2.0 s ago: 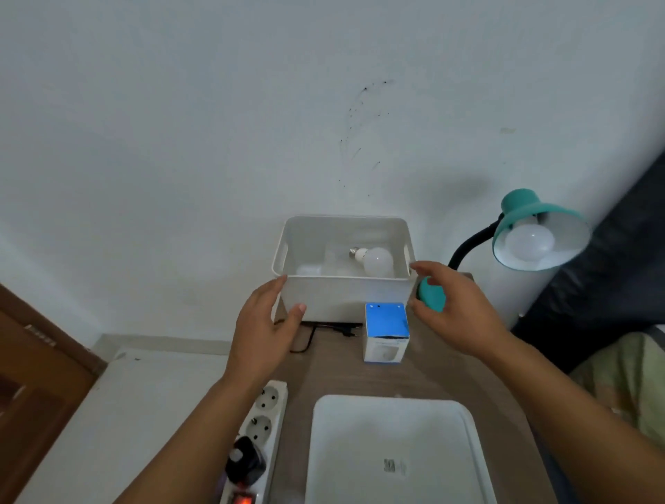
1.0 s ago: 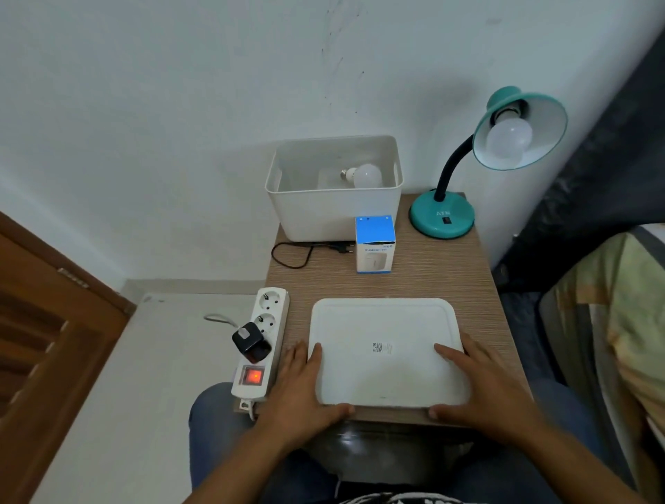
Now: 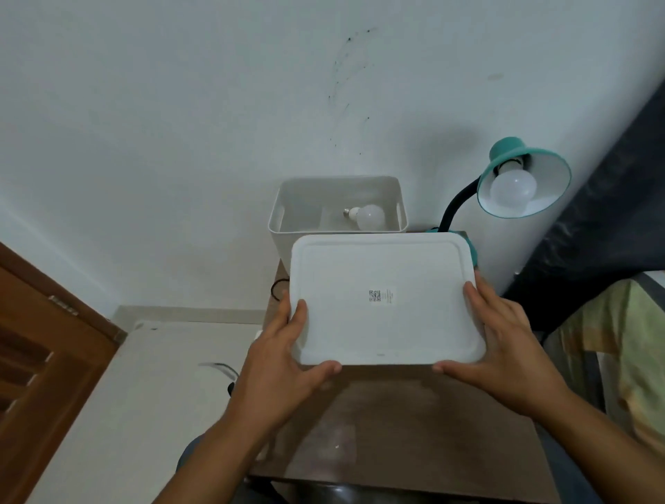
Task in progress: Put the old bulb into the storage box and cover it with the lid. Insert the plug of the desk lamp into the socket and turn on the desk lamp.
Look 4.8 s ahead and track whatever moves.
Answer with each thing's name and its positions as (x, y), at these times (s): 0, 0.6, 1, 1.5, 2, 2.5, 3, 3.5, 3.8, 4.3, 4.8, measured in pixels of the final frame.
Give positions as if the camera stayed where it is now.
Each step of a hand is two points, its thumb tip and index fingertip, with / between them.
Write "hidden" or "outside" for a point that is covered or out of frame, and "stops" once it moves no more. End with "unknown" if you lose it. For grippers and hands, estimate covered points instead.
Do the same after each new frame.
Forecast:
white plastic box lid: (384, 298) (344, 209) (341, 205) stops
black lamp plug with cord: (341, 285) (341, 285) (341, 285) (341, 285) (341, 285) (341, 285) (344, 286) (333, 313) (336, 326) (320, 334) (272, 325)
left hand: (340, 360)/(298, 290) (316, 249)/(285, 205) (315, 232)/(285, 201) (310, 229)/(285, 200) (301, 233)/(279, 203) (268, 341)/(274, 315) (263, 348)/(268, 327) (261, 350)/(266, 329) (261, 350)/(264, 328) (261, 358)/(265, 327) (261, 359)/(267, 329)
right hand: (435, 367)/(471, 275) (377, 246)/(400, 193) (371, 233)/(392, 189) (368, 231)/(389, 192) (368, 232)/(392, 191) (318, 322)/(326, 288) (316, 314)/(328, 286) (325, 320)/(328, 299) (327, 329)/(327, 322) (315, 335)/(313, 325) (273, 324)/(266, 318)

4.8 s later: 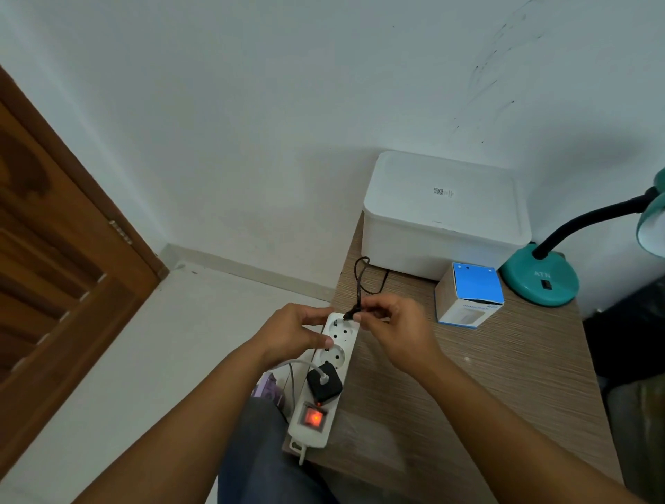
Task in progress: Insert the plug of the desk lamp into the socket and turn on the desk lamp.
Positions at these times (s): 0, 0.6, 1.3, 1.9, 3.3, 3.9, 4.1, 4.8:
black lamp plug with cord: (352, 313) (339, 328) stops
left hand: (332, 344)/(341, 314) (332, 342)/(339, 312) (332, 343)/(339, 313) (334, 337)/(332, 310) (557, 326)/(541, 279) (552, 332)/(528, 277) stops
right hand: (357, 313)/(351, 306) (346, 323)/(336, 325) (344, 326)/(335, 328) (359, 339)/(345, 324) (565, 327)/(581, 297) (541, 312)/(552, 283) stops

